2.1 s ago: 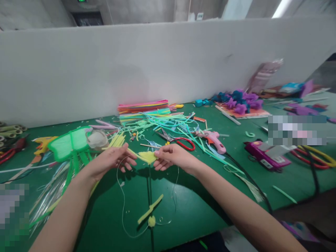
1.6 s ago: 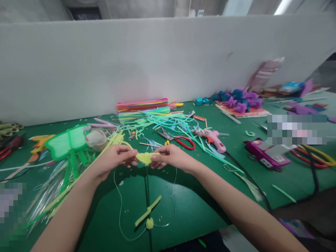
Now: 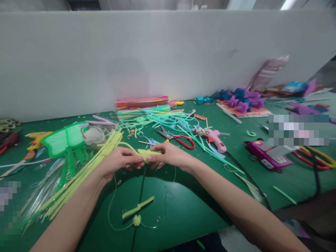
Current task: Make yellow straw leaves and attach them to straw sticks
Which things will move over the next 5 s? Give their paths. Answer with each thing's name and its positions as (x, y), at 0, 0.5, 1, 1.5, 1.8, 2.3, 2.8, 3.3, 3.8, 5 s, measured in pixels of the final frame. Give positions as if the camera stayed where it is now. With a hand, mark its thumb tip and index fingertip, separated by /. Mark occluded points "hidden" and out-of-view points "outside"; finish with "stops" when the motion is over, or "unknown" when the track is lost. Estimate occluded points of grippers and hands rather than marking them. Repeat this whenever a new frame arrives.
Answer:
green stick with woven yellow leaf and thin wire: (145, 155) (143, 159) (143, 162) (142, 161) (143, 162) (143, 163) (146, 163) (150, 167) (155, 164) (153, 183)
left hand: (145, 157)/(143, 162) (143, 163)/(142, 167) (145, 165)/(144, 171) (143, 168)/(143, 170) (138, 163)/(137, 166) (137, 157)/(138, 161) (142, 155)/(140, 159) (143, 154)/(142, 158) (147, 154)/(146, 155) (140, 170)/(139, 172)
right hand: (146, 161)/(146, 157) (141, 166)/(142, 159) (141, 160)/(141, 159) (140, 169)/(142, 163) (140, 171)/(144, 162) (143, 170)/(145, 164) (143, 171)/(147, 164) (142, 161)/(145, 163) (146, 156)/(146, 158) (144, 178)/(146, 169)

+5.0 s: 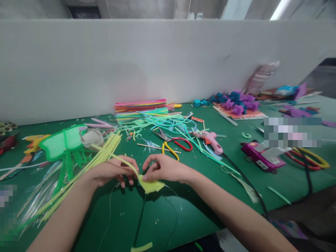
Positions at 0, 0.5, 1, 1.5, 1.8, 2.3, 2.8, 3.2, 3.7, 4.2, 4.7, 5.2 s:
green stick with woven yellow leaf and thin wire: (151, 185) (152, 187) (149, 182) (139, 147) (139, 163) (143, 162) (140, 165) (141, 167) (138, 167) (135, 163) stops
scissors with red and yellow handles: (171, 143) (171, 143) (171, 143) (171, 143) (171, 143) (171, 143) (171, 143) (171, 143) (169, 141) (167, 166) (166, 158) (166, 157)
left hand: (139, 173)/(137, 174) (142, 179)/(138, 182) (141, 174)/(136, 177) (130, 145)/(127, 150) (139, 158)/(138, 156) (141, 161)/(141, 157) (143, 161)/(142, 164) (143, 163)/(142, 166) (141, 164)/(142, 165) (137, 162)/(141, 158) (133, 164)/(141, 155) (133, 164)/(140, 157)
right hand: (143, 180)/(145, 171) (144, 183)/(145, 171) (142, 173)/(144, 168) (151, 148)/(151, 149) (148, 157)/(149, 156) (148, 155)/(148, 162) (153, 144)/(152, 154) (178, 149)/(177, 142) (171, 152)/(174, 133) (182, 169)/(168, 154) (177, 160)/(168, 146) (180, 154)/(169, 148)

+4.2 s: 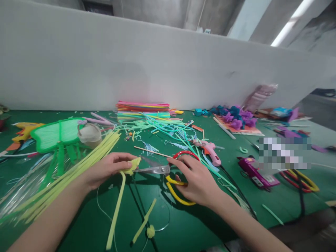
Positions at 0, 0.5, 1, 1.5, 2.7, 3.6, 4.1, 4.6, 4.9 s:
scissors with red and yellow handles: (171, 173) (170, 165) (168, 163) (169, 163) (170, 164) (170, 174) stops
left hand: (135, 164)/(140, 160) (132, 165)/(140, 157) (131, 166)/(139, 159) (134, 167)/(139, 160) (138, 166)/(140, 165) stops
right hand: (181, 177)/(168, 160) (176, 167)/(169, 151) (181, 161)/(170, 154) (177, 156)/(173, 155) (162, 154)/(162, 156) (139, 158)/(143, 167) (140, 162)/(143, 166) stops

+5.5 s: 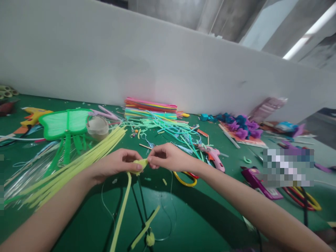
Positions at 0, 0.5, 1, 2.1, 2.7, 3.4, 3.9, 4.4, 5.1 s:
green stick with woven yellow leaf and thin wire: (141, 165) (139, 164) (146, 163) (161, 137) (151, 151) (153, 149) (151, 150) (141, 148) (127, 143)
scissors with red and yellow handles: (184, 176) (184, 176) (184, 176) (184, 176) (184, 176) (184, 176) (184, 176) (179, 164) (189, 167)
left hand: (145, 167)/(146, 167) (145, 167)/(141, 172) (137, 161)/(135, 166) (142, 169)/(147, 139) (137, 152)/(142, 141) (134, 154)/(150, 142) (149, 151)/(149, 147) (142, 147)/(139, 144) (137, 143)/(133, 140)
right hand: (149, 161)/(149, 166) (145, 166)/(148, 170) (154, 161)/(158, 167) (163, 141)/(160, 141) (158, 151)/(155, 149) (161, 149)/(158, 146) (158, 149)/(156, 151) (184, 173)/(177, 163) (187, 176)/(188, 162)

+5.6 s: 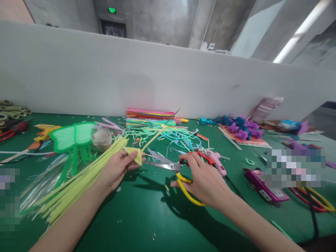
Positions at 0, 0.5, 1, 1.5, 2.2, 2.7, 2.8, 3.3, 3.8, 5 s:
green stick with woven yellow leaf and thin wire: (135, 155) (139, 152) (137, 151) (135, 151) (133, 149) (132, 149) (132, 149) (124, 144) (128, 143) (143, 156)
scissors with red and yellow handles: (181, 171) (171, 174) (175, 170) (169, 170) (166, 172) (163, 173) (162, 173) (172, 171) (168, 177) (189, 179)
left hand: (139, 152)/(142, 154) (137, 151)/(144, 154) (135, 149)/(141, 150) (133, 150)/(139, 150) (132, 149)/(138, 148) (131, 149)/(138, 147) (131, 148)/(137, 146) (123, 142)/(127, 140) (127, 144)/(122, 137) (149, 157)/(141, 150)
right hand: (176, 178)/(179, 160) (164, 181)/(168, 162) (169, 176)/(175, 161) (160, 179)/(168, 161) (160, 177)/(167, 168) (157, 174)/(165, 169) (156, 174)/(165, 169) (162, 177)/(174, 171) (159, 167)/(156, 161) (153, 155)/(153, 160)

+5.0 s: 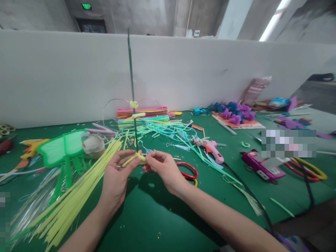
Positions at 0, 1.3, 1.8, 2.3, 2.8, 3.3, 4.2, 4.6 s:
left hand: (141, 159)/(133, 152) (141, 159)/(129, 153) (135, 155)/(128, 150) (138, 158)/(127, 153) (140, 160)/(129, 155) (132, 153)/(130, 143) (141, 159)/(138, 150) (144, 162)/(141, 153)
right hand: (145, 156)/(147, 160) (144, 170)/(145, 161) (145, 164)/(146, 163) (144, 164)/(146, 164) (145, 163)/(147, 165) (158, 148)/(147, 156) (153, 160)/(146, 160) (153, 166)/(150, 165)

